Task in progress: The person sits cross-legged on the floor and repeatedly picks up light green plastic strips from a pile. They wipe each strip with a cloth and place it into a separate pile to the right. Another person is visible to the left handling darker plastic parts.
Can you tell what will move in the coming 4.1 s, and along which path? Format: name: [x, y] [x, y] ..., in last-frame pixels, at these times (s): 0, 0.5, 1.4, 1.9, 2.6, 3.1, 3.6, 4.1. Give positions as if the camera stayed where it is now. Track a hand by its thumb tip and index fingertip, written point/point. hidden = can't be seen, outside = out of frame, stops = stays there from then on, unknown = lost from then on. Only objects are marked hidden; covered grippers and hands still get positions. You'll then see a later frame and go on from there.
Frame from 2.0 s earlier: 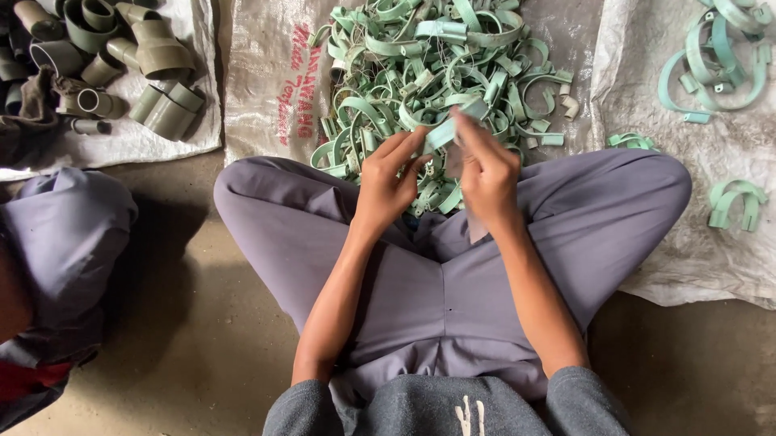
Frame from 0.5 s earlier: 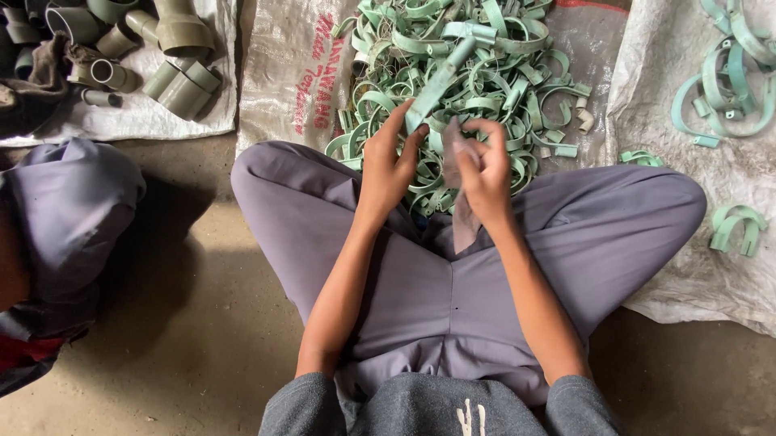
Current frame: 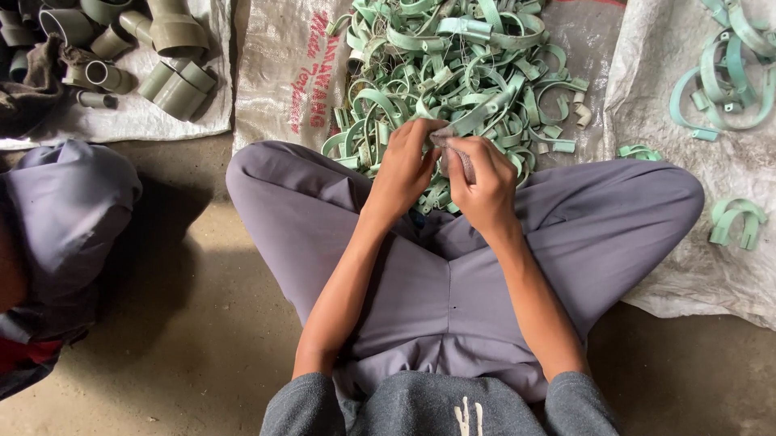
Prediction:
light green curved plastic strip: [467, 121] [452, 136] [455, 137] [451, 137] [457, 131] [458, 139] [465, 144] [453, 143]
pinkish-brown wiping cloth: [453, 160] [471, 156] [481, 176] [468, 182] [486, 159] [485, 166] [493, 173] [479, 170]
left hand: [440, 149]/[442, 127] [451, 156]/[447, 142] [450, 153]/[444, 136] [450, 153]/[444, 136] [445, 153]/[440, 134] [456, 160]/[451, 143] [453, 164]/[454, 146] [448, 159]/[450, 143]
right hand: [450, 148]/[449, 141] [463, 144]/[458, 146] [472, 145]/[464, 139] [480, 143]/[459, 125] [493, 127]/[496, 98] [481, 134]/[477, 128] [500, 129]/[482, 136] [474, 139]/[458, 147]

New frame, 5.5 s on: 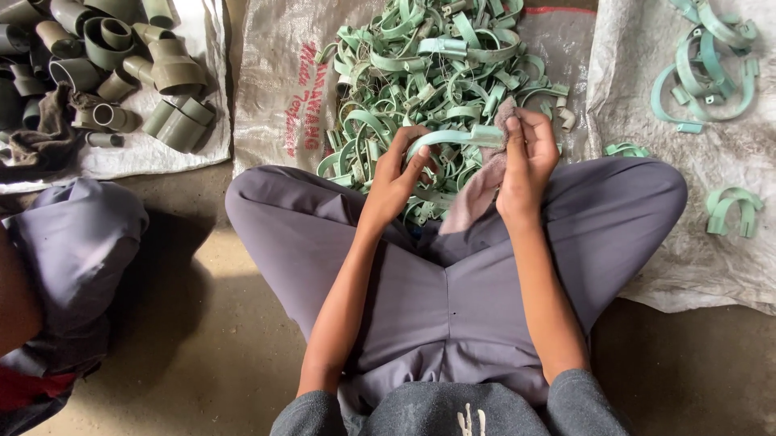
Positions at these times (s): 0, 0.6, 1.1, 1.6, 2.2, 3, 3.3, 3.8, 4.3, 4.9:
light green curved plastic strip: [446, 138] [437, 141] [441, 146] [439, 144] [435, 146] [426, 135] [422, 128] [418, 130] [418, 137] [414, 128]
pinkish-brown wiping cloth: [483, 179] [485, 167] [472, 173] [486, 164] [479, 161] [542, 170] [514, 141] [524, 147] [497, 149] [530, 145]
left hand: [424, 146]/[432, 135] [439, 154]/[429, 134] [441, 159]/[435, 143] [432, 153]/[431, 147] [437, 155]/[434, 149] [449, 164]/[451, 150] [455, 165]/[461, 155] [446, 157]/[449, 153] [451, 162]/[448, 152] [442, 159]/[441, 149]
right hand: [513, 119]/[514, 114] [497, 128]/[500, 127] [479, 139]/[471, 143] [501, 133]/[482, 139] [486, 128]/[472, 138] [547, 115]/[549, 117] [497, 141]/[483, 157] [518, 128]/[504, 141] [489, 144]/[467, 164] [536, 130]/[518, 144]

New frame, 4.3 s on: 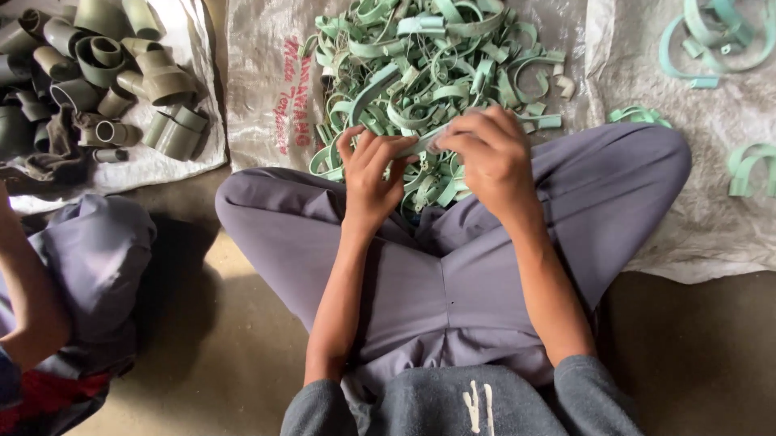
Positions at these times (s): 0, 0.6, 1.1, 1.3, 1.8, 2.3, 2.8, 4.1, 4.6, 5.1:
light green curved plastic strip: [383, 127] [377, 119] [374, 126] [377, 122] [407, 130] [383, 174] [374, 149] [430, 123] [417, 105] [387, 116]
pinkish-brown wiping cloth: [467, 131] [504, 123] [470, 126] [482, 128] [473, 165] [516, 143] [428, 184] [462, 161] [446, 177] [441, 194]
left hand: [421, 149]/[416, 140] [410, 147]/[407, 138] [415, 146]/[409, 138] [408, 146]/[400, 136] [401, 144]/[392, 132] [355, 126]/[373, 117] [356, 122]/[385, 122] [379, 130]/[383, 107] [412, 144]/[411, 125] [406, 147]/[383, 117]
right hand: [459, 127]/[437, 149] [510, 106]/[490, 123] [469, 116]/[453, 133] [473, 121]/[456, 141] [469, 112]/[464, 129] [546, 81]/[552, 83] [408, 150]/[408, 151] [485, 111]/[485, 99] [463, 129]/[460, 119] [454, 139]/[446, 131]

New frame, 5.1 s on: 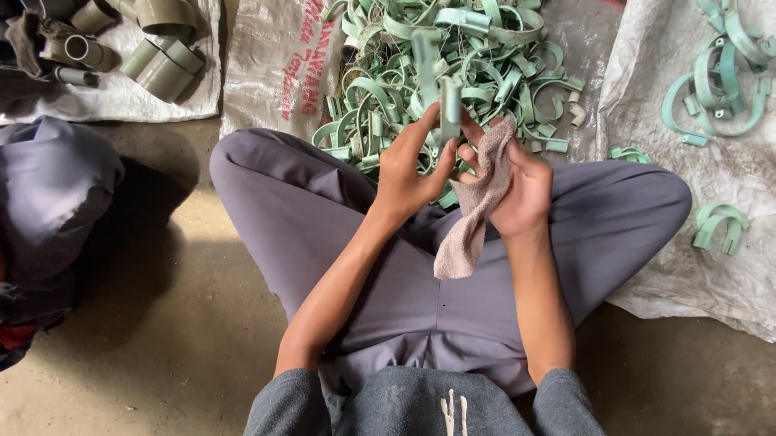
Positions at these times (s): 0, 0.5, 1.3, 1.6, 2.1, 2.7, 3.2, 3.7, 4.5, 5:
light green curved plastic strip: [441, 103] [437, 109] [463, 133] [467, 133] [461, 133] [423, 107] [433, 102] [439, 104] [427, 105] [459, 132]
pinkish-brown wiping cloth: [478, 196] [472, 188] [537, 140] [552, 139] [551, 136] [534, 151] [564, 136] [514, 163] [543, 149] [510, 180]
left hand: [452, 141]/[439, 103] [450, 135]/[443, 101] [454, 148]/[460, 128] [455, 148]/[459, 131] [454, 149]/[456, 132] [460, 144]/[470, 135] [458, 143]/[470, 138] [468, 145]/[476, 141] [454, 144]/[460, 138] [470, 161]/[471, 142]
right hand: [506, 144]/[498, 133] [508, 133]/[490, 122] [480, 127]/[467, 134] [508, 127]/[488, 138] [523, 117]/[499, 129] [507, 135]/[489, 149] [562, 123]/[536, 134] [511, 133]/[490, 153] [554, 121]/[543, 132] [513, 137]/[495, 147]

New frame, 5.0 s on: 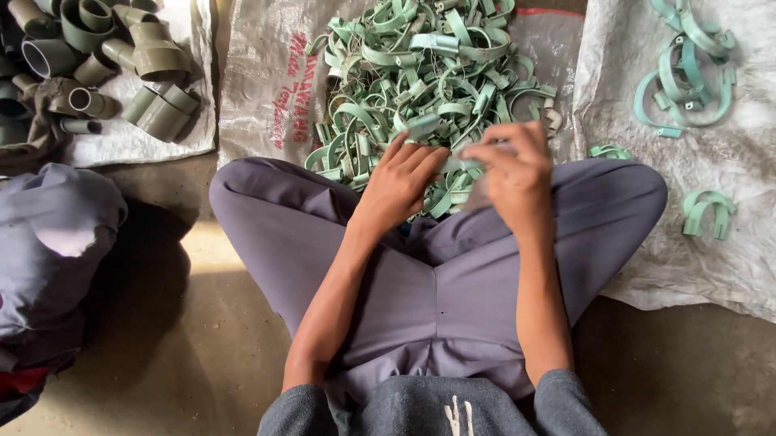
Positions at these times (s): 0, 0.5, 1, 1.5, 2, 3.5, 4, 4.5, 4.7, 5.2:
light green curved plastic strip: [434, 145] [441, 149] [440, 148] [418, 172] [411, 173] [406, 191] [411, 195] stops
pinkish-brown wiping cloth: [485, 184] [498, 189] [520, 157] [525, 177] [472, 173] [455, 137] [467, 127] [443, 156] [448, 160] [446, 165]
left hand: [447, 171]/[447, 153] [451, 173]/[450, 156] [455, 177]/[454, 160] [390, 134]/[413, 121] [410, 141]/[440, 151] [404, 151]/[427, 173] [409, 153]/[429, 174] [411, 154]/[431, 184] [409, 154]/[429, 188] [409, 152]/[421, 179]
right hand: [483, 146]/[467, 156] [495, 148]/[492, 156] [481, 157]/[474, 168] [535, 123]/[535, 127] [468, 137]/[469, 135] [428, 144]/[422, 142] [443, 140]/[438, 142] [449, 125]/[436, 129] [455, 129]/[441, 130] [428, 155]/[434, 165]

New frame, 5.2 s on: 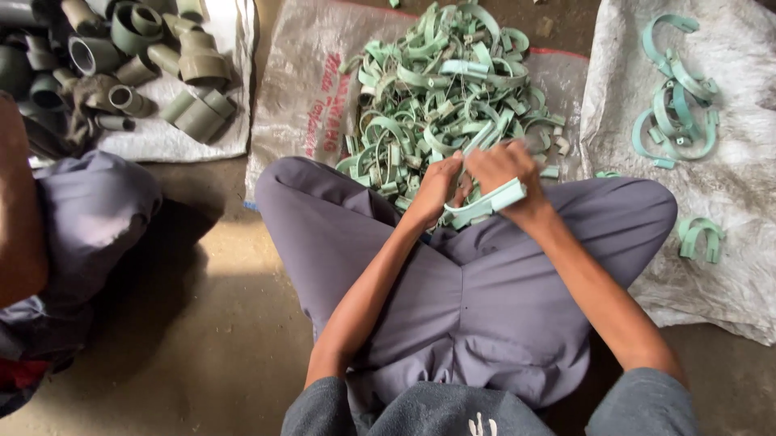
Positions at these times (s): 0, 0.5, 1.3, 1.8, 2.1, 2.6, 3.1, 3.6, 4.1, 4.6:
light green curved plastic strip: [458, 191] [461, 184] [456, 168] [497, 138] [501, 139] [507, 145] [500, 139] [485, 127] [486, 126] [497, 126]
pinkish-brown wiping cloth: [491, 167] [495, 178] [503, 165] [528, 168] [530, 172] [494, 168] [494, 162] [494, 154] [464, 180] [458, 203]
left hand: [457, 154]/[466, 179] [460, 148]/[472, 175] [442, 126]/[485, 160] [457, 128]/[488, 122] [480, 159]/[482, 130] [484, 167]/[487, 144] [480, 163]/[482, 143] [471, 151]/[473, 135] [468, 144]/[470, 127] [479, 148]/[479, 133]
right hand: [475, 157]/[479, 167] [499, 148]/[483, 151] [500, 123]/[503, 128] [551, 116]/[554, 120] [551, 122]/[554, 122] [493, 150]/[489, 142] [515, 134]/[502, 128] [506, 139]/[494, 119] [484, 148]/[468, 128] [465, 167]/[452, 162]

